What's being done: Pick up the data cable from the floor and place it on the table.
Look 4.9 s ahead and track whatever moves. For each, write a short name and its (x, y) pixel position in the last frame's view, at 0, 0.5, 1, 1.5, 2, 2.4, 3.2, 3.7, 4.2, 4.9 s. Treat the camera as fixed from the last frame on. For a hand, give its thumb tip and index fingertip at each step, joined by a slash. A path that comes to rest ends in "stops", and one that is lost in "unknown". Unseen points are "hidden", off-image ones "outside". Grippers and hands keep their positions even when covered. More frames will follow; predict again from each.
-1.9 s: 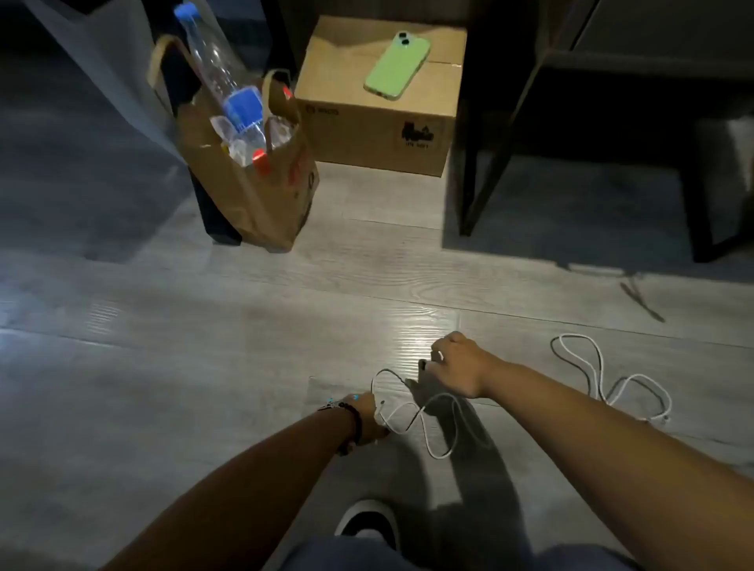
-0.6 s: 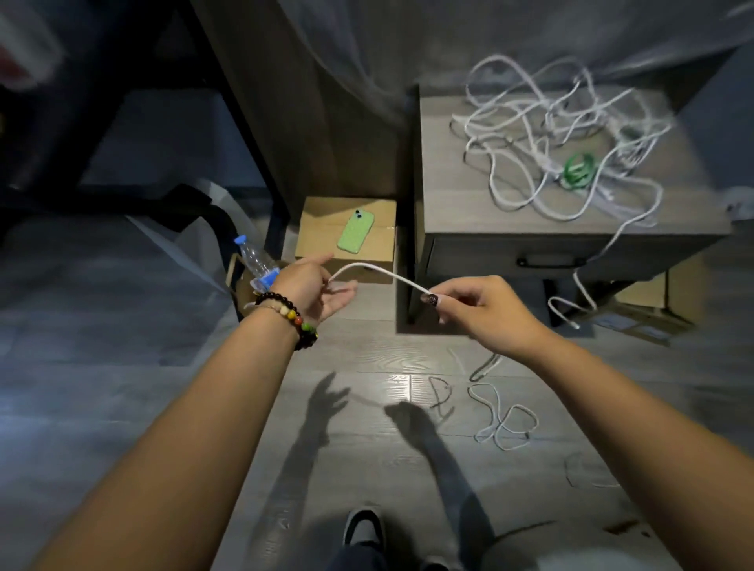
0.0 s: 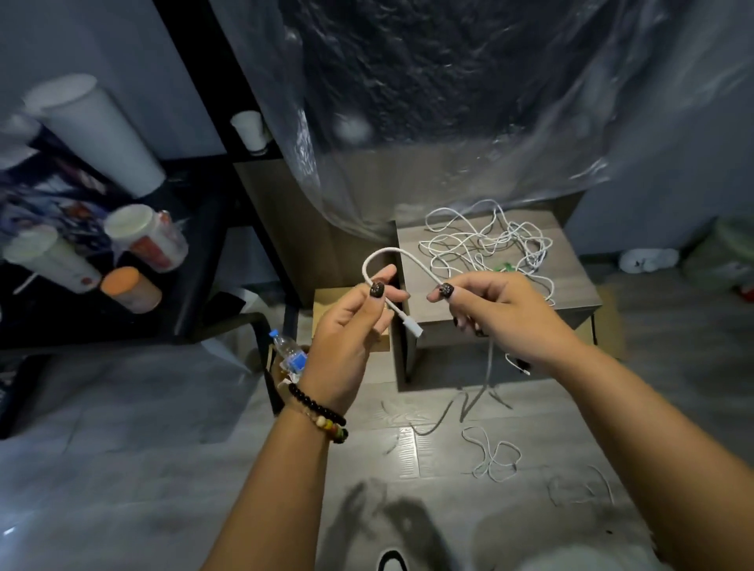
white data cable: (430, 277) (405, 288) (511, 244) (560, 189) (535, 157) (519, 123) (487, 183) (487, 230) (501, 241) hidden
left hand: (384, 290)/(409, 298) (314, 197)/(324, 192) (442, 180)/(468, 171) (596, 248)/(544, 200) (596, 200)/(564, 178) (536, 170)/(532, 174) (491, 180)/(500, 188) (494, 258)/(475, 214) (528, 311)/(547, 277) (508, 422)/(522, 406)
right hand: (447, 291)/(428, 298) (431, 311)/(412, 309) (538, 239)/(533, 242) (581, 168)/(550, 141) (517, 125)/(499, 130) (501, 74)/(491, 75) (522, 224)/(522, 211) (518, 266)/(521, 252) (575, 339)/(573, 333) (543, 434)/(554, 422)

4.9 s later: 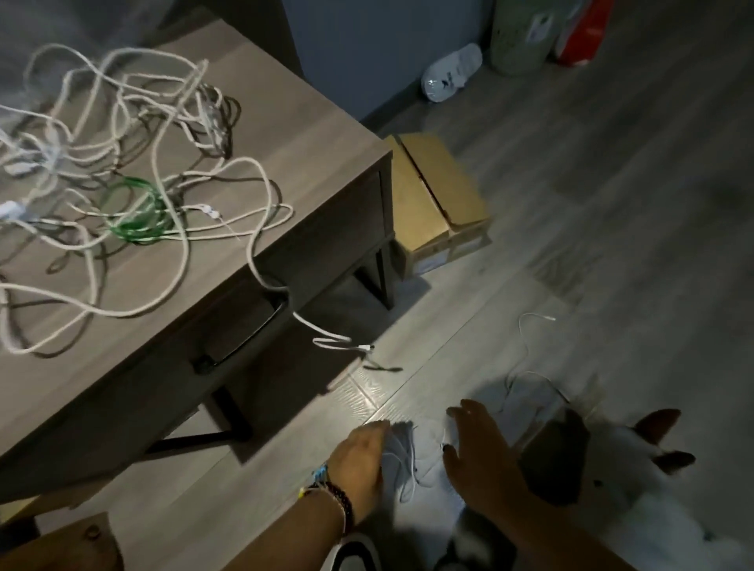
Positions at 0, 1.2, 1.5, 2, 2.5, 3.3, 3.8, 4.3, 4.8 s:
white data cable: (408, 464) (411, 367) (428, 345) (431, 355) (435, 366) (436, 359) (124, 229) outside outside
thin white data cable: (528, 371) (528, 371) (528, 371) (528, 371) (520, 374) (495, 335) (304, 70) hidden outside
left hand: (379, 457)/(388, 406) (388, 366)/(393, 361) (420, 349)/(420, 340) (412, 349)/(418, 349) (431, 351)/(438, 353) (433, 343)/(452, 361) (169, 207)/(229, 288) outside outside
right hand: (440, 438)/(448, 398) (438, 367)/(439, 368) (451, 338)/(450, 339) (472, 362)/(489, 333) (501, 382)/(518, 371) (523, 344)/(521, 317) (466, 177)/(510, 98) unknown

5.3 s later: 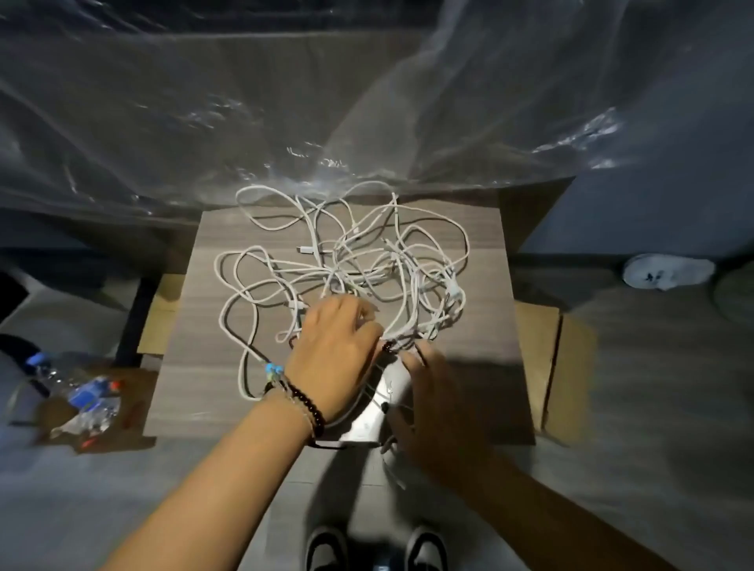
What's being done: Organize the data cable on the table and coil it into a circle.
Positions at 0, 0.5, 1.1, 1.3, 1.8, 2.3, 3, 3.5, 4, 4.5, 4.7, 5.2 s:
long thick white data cable: (390, 457) (390, 457) (390, 457) (390, 457) (390, 457) (390, 457) (390, 457) (390, 457) (378, 462) (394, 441) (407, 435) (431, 431)
tangle of white cables with green ring: (353, 277) (344, 285) (347, 304) (346, 323) (346, 356) (338, 424) (338, 424) (338, 424) (340, 384) (348, 351) (347, 333) (361, 272)
left hand: (377, 337)/(376, 328) (365, 380)/(350, 325) (373, 389)/(359, 330) (369, 395)/(365, 332) (382, 438)/(362, 372) outside outside (354, 480)/(373, 486) (360, 417)/(344, 375) (370, 408)/(330, 334) (377, 386)/(342, 323) (384, 321)/(361, 268)
right hand: (389, 406)/(404, 356) (394, 381)/(406, 341) (389, 390)/(402, 329) (385, 405)/(396, 336) (398, 389)/(409, 342) outside/(430, 532) (430, 568)/(437, 527) (429, 464)/(429, 448) (371, 467)/(381, 439) (372, 460)/(387, 445) (397, 445)/(397, 447) (438, 430)/(427, 409)

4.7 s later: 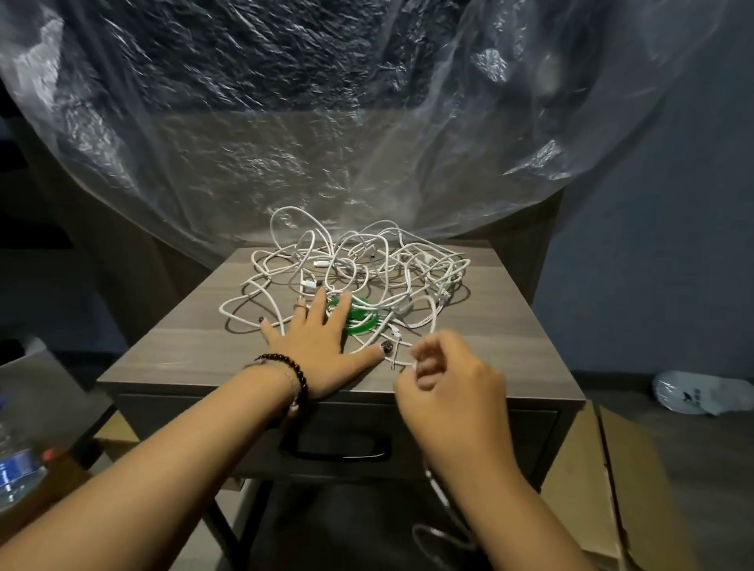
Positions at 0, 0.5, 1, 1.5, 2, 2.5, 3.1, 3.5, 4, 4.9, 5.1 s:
long thick white data cable: (418, 377) (445, 377) (401, 399) (381, 403) (339, 445) (368, 419) (293, 436) (265, 458) (273, 500) (299, 470) (308, 475)
tangle of white cables with green ring: (356, 280) (372, 256) (362, 267) stops
left hand: (383, 349)/(350, 289) (392, 301)/(372, 262) (350, 405)/(360, 378) (348, 456)/(365, 480) (297, 421)/(326, 432) (286, 427)/(316, 475) (200, 388)/(198, 422) (166, 374)/(179, 413) (177, 379)/(274, 430) (242, 399)/(251, 448) (275, 421)/(299, 460)
right hand: (405, 362)/(406, 350) (454, 338)/(439, 310) (399, 358)/(382, 327) (429, 367)/(425, 360) (328, 529)/(322, 509) (395, 416)/(389, 416) (299, 499)/(320, 524) (261, 526)/(262, 553) outside/(268, 570) (356, 443)/(355, 434) (349, 441)/(347, 432)

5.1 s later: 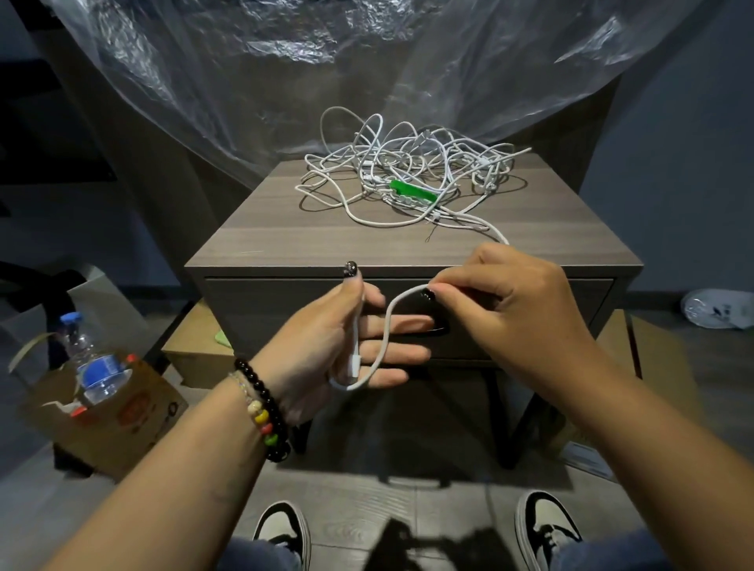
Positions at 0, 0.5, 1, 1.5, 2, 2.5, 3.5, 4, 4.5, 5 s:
long thick white data cable: (383, 336) (404, 313) (374, 258) (341, 209) (359, 100) outside outside outside (317, 61) (349, 131)
tangle of white cables with green ring: (409, 171) (409, 171) (409, 171) (392, 169) (398, 154) (405, 140) (396, 174) (412, 185) (410, 193) (407, 180)
left hand: (365, 272)/(390, 302) (399, 297)/(407, 341) (319, 248)/(327, 282) (298, 213)/(298, 243) (336, 168)/(366, 177) (339, 82)/(345, 76) outside outside (291, 69)/(311, 92) (337, 32)/(360, 96)
right hand: (436, 282)/(429, 280) (445, 285)/(447, 288) (475, 255)/(468, 249) (445, 162)/(448, 170) (404, 71)/(402, 72) outside (358, 93)/(371, 60) (397, 141)/(394, 152) (425, 83)/(418, 101) (404, 62)/(386, 48)

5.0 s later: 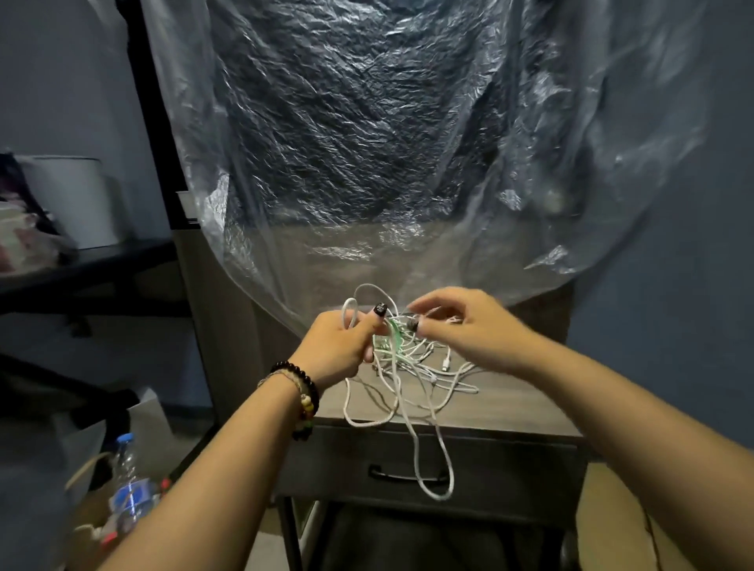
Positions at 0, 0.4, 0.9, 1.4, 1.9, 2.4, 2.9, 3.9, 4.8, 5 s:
long thick white data cable: (383, 353) (360, 403) (358, 397) (358, 411) (347, 439) (307, 469) (328, 492) (381, 497) (391, 442) (356, 408)
left hand: (380, 308)/(390, 333) (328, 377)/(353, 385) (329, 361)/(379, 374) (329, 366)/(375, 381) (332, 390)/(352, 402) (274, 384)/(284, 404) (326, 406)/(338, 430) (378, 439)/(388, 475) (372, 428)/(371, 463) (318, 395)/(323, 422)
right hand: (414, 328)/(405, 315) (413, 455)/(412, 474) (401, 418)/(386, 429) (381, 449)/(361, 446) (353, 474)/(339, 471) (367, 491)/(368, 491) (343, 512)/(359, 548) (396, 482)/(405, 480) (426, 442)/(438, 447) (450, 414)/(450, 418)

